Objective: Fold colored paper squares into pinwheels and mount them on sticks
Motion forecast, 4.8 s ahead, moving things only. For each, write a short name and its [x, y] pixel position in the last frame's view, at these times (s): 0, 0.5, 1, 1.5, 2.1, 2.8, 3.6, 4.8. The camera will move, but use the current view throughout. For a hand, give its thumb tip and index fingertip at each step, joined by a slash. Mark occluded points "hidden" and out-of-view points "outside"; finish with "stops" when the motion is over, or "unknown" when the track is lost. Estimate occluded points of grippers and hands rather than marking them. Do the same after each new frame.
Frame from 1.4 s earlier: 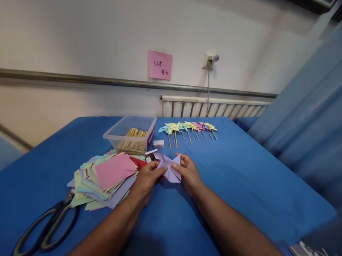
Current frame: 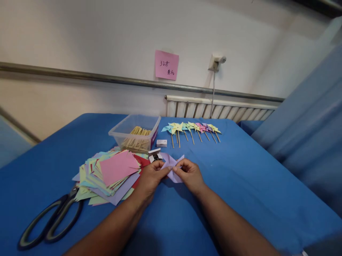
left hand: [173, 166]/[168, 170] [172, 165]/[167, 169] [174, 166]/[168, 170] [172, 164]/[167, 168] [175, 167]/[170, 169] [174, 166]/[171, 169] [175, 165]/[172, 164] [174, 168]/[170, 173]
right hand: [173, 169]/[176, 170] [177, 165]/[178, 167] [176, 165]/[180, 154] [174, 167]/[178, 168] [174, 166]/[178, 167] [179, 162]/[181, 157] [177, 164]/[178, 164] [174, 170]/[176, 167]

